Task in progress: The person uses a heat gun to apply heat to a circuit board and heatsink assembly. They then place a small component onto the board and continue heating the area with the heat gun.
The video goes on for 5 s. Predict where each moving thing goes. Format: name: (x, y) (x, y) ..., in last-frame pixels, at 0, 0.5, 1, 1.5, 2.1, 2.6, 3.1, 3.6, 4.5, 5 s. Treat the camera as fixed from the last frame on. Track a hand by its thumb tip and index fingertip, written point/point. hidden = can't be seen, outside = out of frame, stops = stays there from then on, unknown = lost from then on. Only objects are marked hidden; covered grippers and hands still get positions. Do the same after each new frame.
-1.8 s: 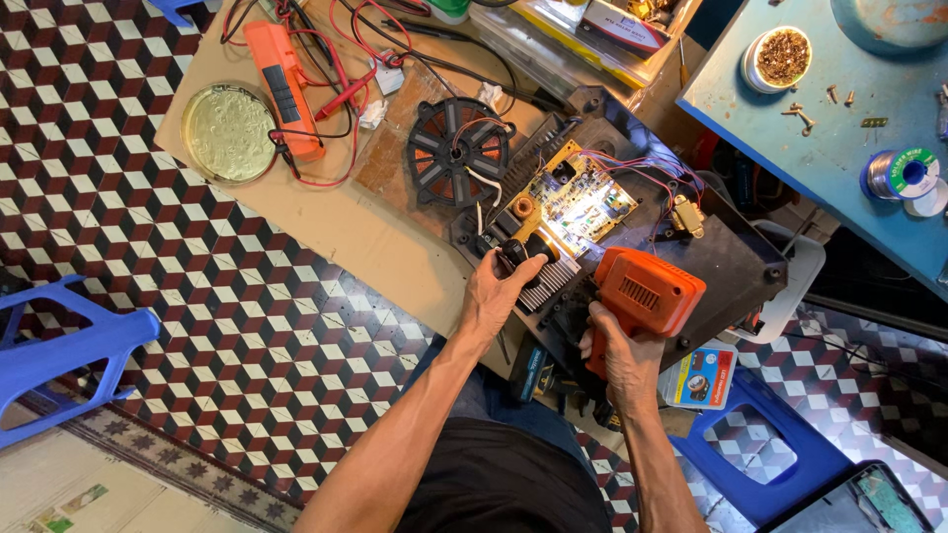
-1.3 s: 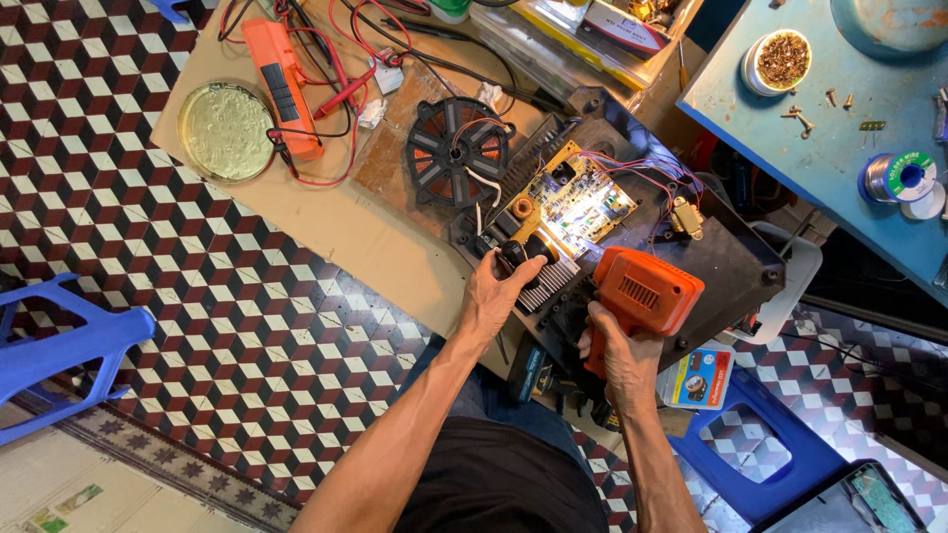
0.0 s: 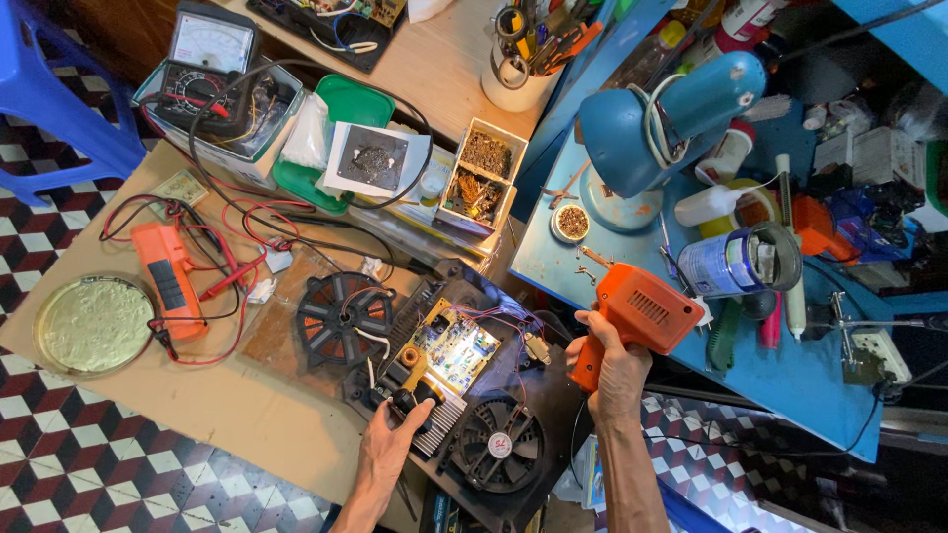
orange soldering gun: (643, 311) (644, 275) (640, 287) (635, 300) (515, 407) (516, 405) (515, 404) (515, 405) (528, 407) (522, 408)
right hand: (596, 314)/(598, 307) (595, 283)/(599, 279) (591, 294)/(591, 291) (590, 310)/(586, 306) (478, 428)/(485, 424) stops

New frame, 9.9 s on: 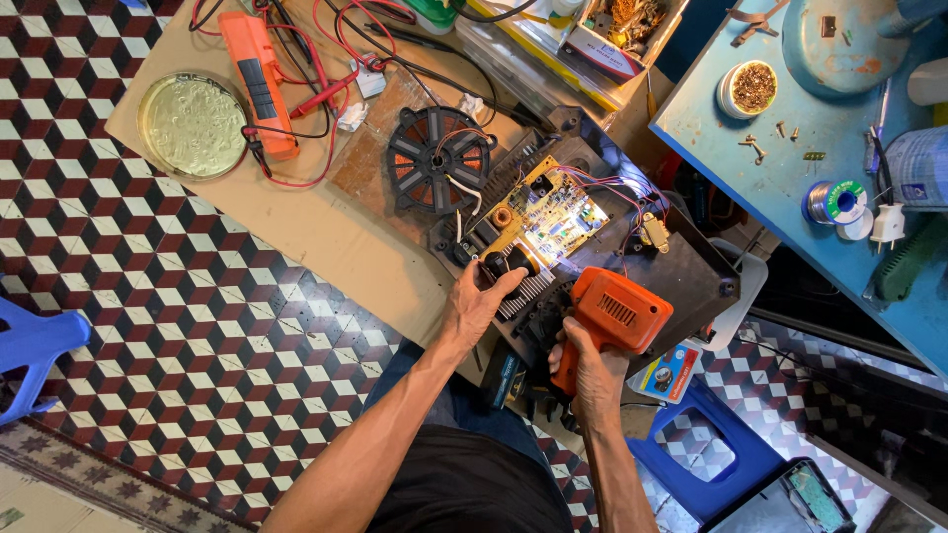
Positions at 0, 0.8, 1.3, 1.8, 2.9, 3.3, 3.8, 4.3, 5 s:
orange soldering gun: (618, 311) (641, 327) (682, 383) (651, 408) (699, 376) (704, 375) (703, 382) (703, 392) (836, 378)
small black headlamp flashlight: (504, 264) (503, 264) (356, 226) (356, 145) (564, 130) (658, 120) (833, 174) (831, 146) (804, 145)
small flat green component: (813, 155) (813, 155) (813, 155) (813, 155) (813, 155) (813, 155) (813, 155) (813, 155) (787, 161)
left hand: (520, 275)/(502, 272) (522, 275)/(507, 265) (365, 223)/(360, 230) (367, 154)/(345, 114) (602, 138)/(578, 131) (702, 131)/(678, 105) (862, 191)/(937, 138) (861, 146)/(913, 130) (796, 198)/(798, 184)
right hand: (569, 323)/(573, 318) (589, 336)/(591, 327) (620, 367)/(622, 363) (591, 380)/(602, 379) (673, 372)/(746, 390) (682, 371)/(740, 388) (692, 382)/(726, 401) (678, 389)/(719, 409) (831, 400)/(866, 404)

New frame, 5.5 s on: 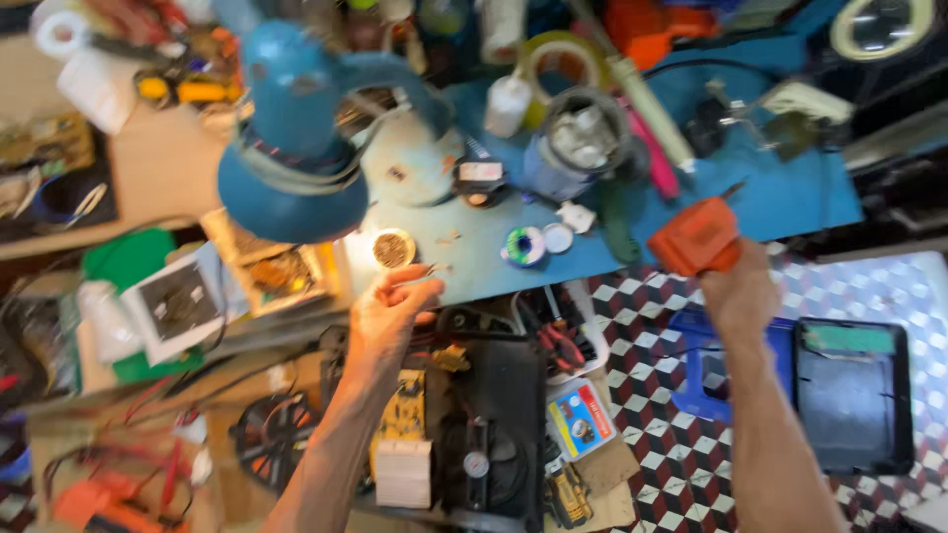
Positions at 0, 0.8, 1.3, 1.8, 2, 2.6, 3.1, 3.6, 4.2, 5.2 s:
small flat green component: (430, 271) (411, 389) (402, 446) (402, 449) (399, 447) hidden hidden hidden (394, 446) (397, 444)
left hand: (437, 289)/(431, 281) (375, 450)/(381, 443) (385, 454)/(394, 444) (391, 453)/(400, 443) (385, 452)/(391, 440) (394, 441)/(397, 436) (396, 438)/(399, 437) (396, 439)/(398, 436) (376, 451)/(380, 444) (388, 447)/(387, 436)
right hand: (714, 265)/(736, 245) (418, 469)/(420, 462) (415, 449)/(414, 446) (404, 452)/(406, 452) (402, 450)/(403, 452) (403, 445)/(404, 449) stops

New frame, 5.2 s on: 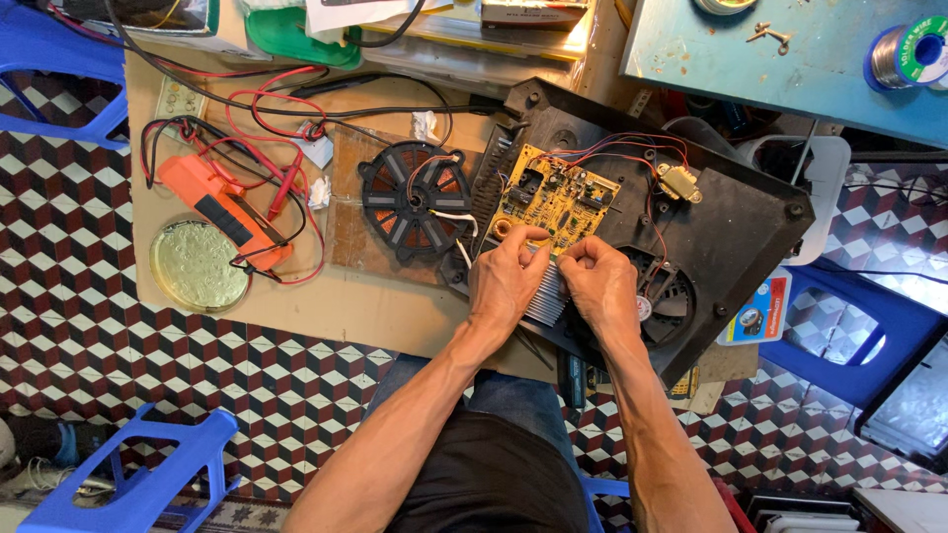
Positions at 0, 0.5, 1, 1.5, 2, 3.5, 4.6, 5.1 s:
left hand: (546, 251)/(542, 238) (555, 258)/(551, 242) (551, 258)/(552, 244) (556, 257)/(544, 246) (562, 248)/(558, 244) (570, 227)/(557, 232) stops
right hand: (565, 258)/(565, 264) (566, 258)/(567, 263) (565, 258)/(566, 264) (571, 253)/(571, 257) (574, 245)/(574, 250) (571, 213)/(575, 218) (574, 201)/(580, 198) (576, 207)/(574, 198)

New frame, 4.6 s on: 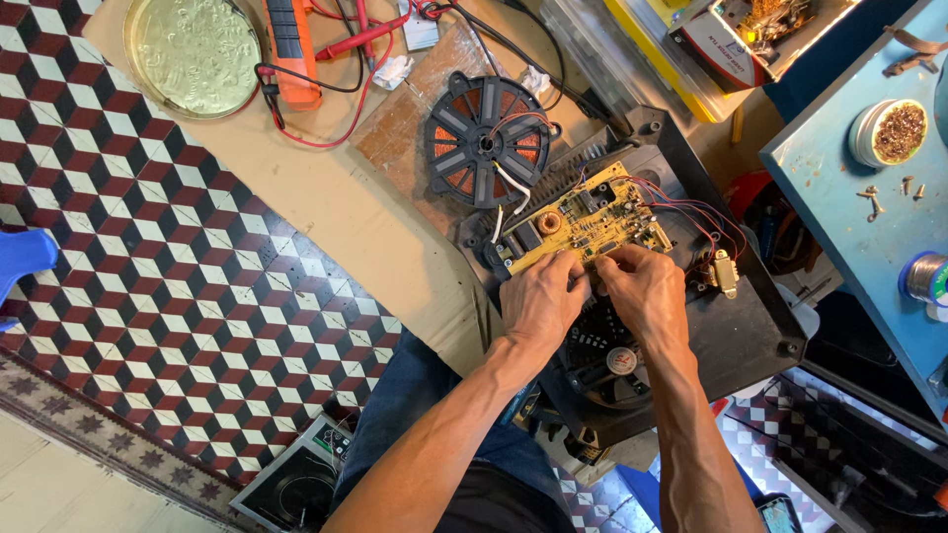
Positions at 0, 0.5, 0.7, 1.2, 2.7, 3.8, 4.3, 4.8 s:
right hand: (605, 260)/(604, 261) (607, 266)/(604, 258) (609, 273)/(607, 261) (605, 280)/(604, 265) (598, 269)/(597, 271) (603, 279)/(594, 268) stops

